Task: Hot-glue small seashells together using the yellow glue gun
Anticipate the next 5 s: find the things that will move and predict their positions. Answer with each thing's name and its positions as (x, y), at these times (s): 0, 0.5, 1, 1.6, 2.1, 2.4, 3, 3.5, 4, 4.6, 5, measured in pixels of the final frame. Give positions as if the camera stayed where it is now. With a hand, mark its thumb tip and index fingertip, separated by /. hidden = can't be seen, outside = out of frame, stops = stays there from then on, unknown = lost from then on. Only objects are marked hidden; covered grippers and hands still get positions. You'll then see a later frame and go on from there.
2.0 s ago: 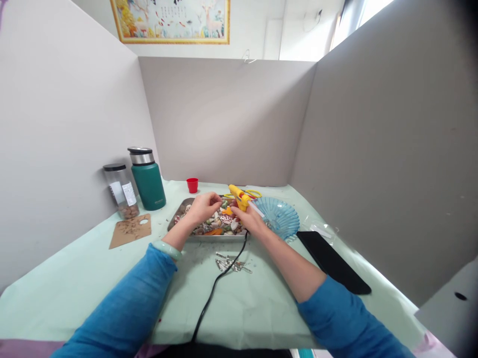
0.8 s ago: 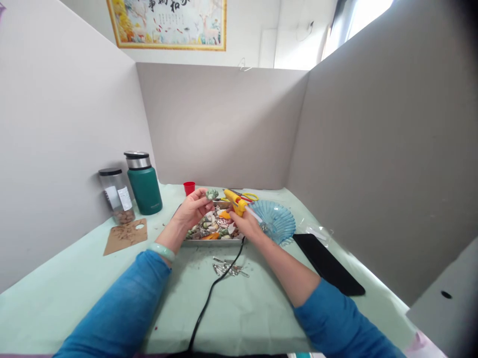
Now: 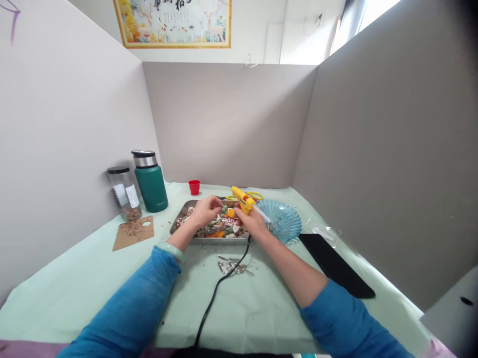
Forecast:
yellow hot glue gun: (244, 199) (239, 199) (242, 200) (243, 199) (245, 198) (247, 198) (246, 198) (247, 198) (247, 198) (263, 184) (246, 190)
green seashell piece: (224, 210) (228, 212) (231, 215) (227, 213) (232, 207) (229, 207) (230, 209) (224, 204) (219, 204) (245, 213) (262, 218)
left hand: (223, 210)/(221, 207) (223, 213)/(225, 213) (232, 212)/(230, 212) (231, 206)/(225, 210) (233, 208)/(234, 205) (230, 202)/(231, 205) (229, 204)/(229, 206) (223, 198)/(224, 202) (222, 198)/(222, 199) unknown
right hand: (235, 209)/(235, 206) (234, 211)/(233, 207) (234, 210)/(234, 206) (235, 209)/(236, 205) (234, 206)/(236, 205) (234, 204)/(237, 205) (235, 205)/(238, 205) (235, 204)/(238, 205) (235, 204)/(238, 205) (249, 192)/(250, 189) (233, 198)/(235, 196)

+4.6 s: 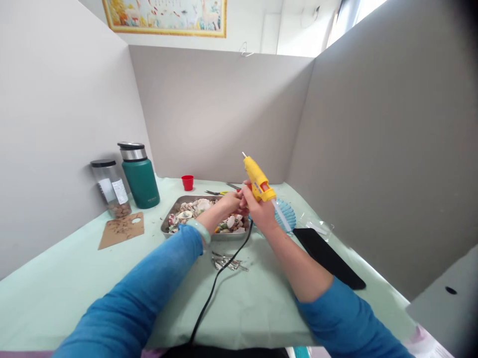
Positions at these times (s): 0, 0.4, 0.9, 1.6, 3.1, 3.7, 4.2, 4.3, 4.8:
yellow hot glue gun: (258, 179) (240, 185) (241, 192) (236, 195) stops
green seashell piece: (239, 208) (256, 214) (278, 221) stops
right hand: (244, 186)/(245, 183) (227, 193)/(229, 191) (226, 199)/(230, 199) (223, 199)/(224, 205) (222, 199)/(225, 209) stops

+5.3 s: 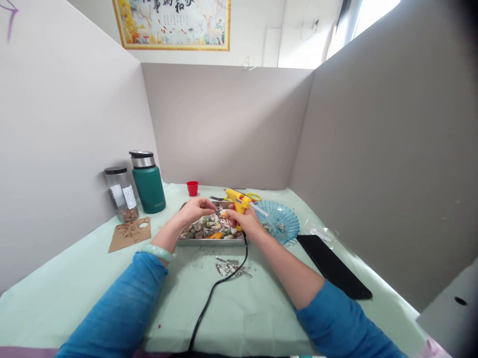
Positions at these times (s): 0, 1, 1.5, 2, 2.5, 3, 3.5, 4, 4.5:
small white seashell: (216, 211) (225, 212) (224, 211) (223, 211) (224, 213) (220, 208) (211, 204) stops
left hand: (216, 213)/(214, 210) (227, 214)/(226, 214) (224, 213)/(222, 210) (226, 212)/(223, 214) (228, 220)/(223, 218) (223, 211)/(218, 211) (213, 205)/(209, 202) stops
right hand: (226, 211)/(230, 209) (225, 212)/(229, 207) (226, 211)/(231, 206) (226, 211)/(230, 206) (224, 212)/(227, 207) (227, 205)/(228, 210) (231, 205)/(229, 214) (228, 211)/(227, 219) (228, 211)/(227, 219)

